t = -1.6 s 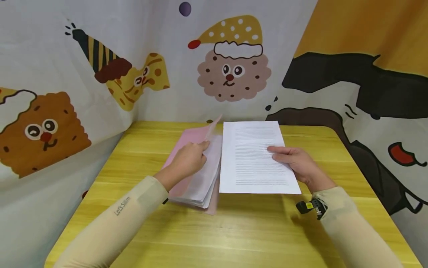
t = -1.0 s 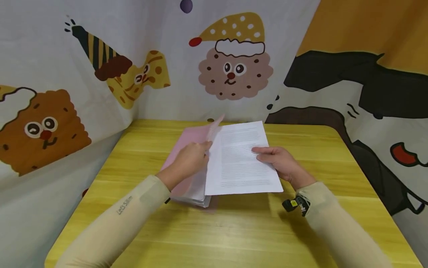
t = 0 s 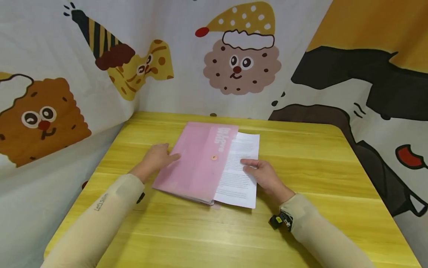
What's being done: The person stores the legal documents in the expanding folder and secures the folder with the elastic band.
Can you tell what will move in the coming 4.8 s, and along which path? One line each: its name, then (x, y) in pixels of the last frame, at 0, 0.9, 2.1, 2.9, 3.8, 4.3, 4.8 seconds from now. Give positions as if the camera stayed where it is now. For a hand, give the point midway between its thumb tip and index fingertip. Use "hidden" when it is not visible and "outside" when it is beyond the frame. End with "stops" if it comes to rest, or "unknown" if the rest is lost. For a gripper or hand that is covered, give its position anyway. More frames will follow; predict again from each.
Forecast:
pink expanding folder: (198, 162) (222, 163) stops
white printed documents: (237, 170) (261, 168) (262, 165) (254, 171) hidden hidden hidden
left hand: (176, 150) (204, 165) (201, 163) (200, 161) (206, 158) (229, 154) (229, 158)
right hand: (244, 165) (259, 165) (269, 154) (253, 154) (249, 158) stops

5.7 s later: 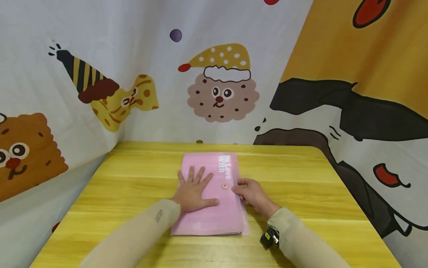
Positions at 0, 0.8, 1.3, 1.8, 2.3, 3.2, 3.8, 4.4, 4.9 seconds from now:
right hand: (236, 186) (254, 176) (260, 177) (254, 186) (253, 181) (252, 184) (249, 179) (231, 188) (226, 192)

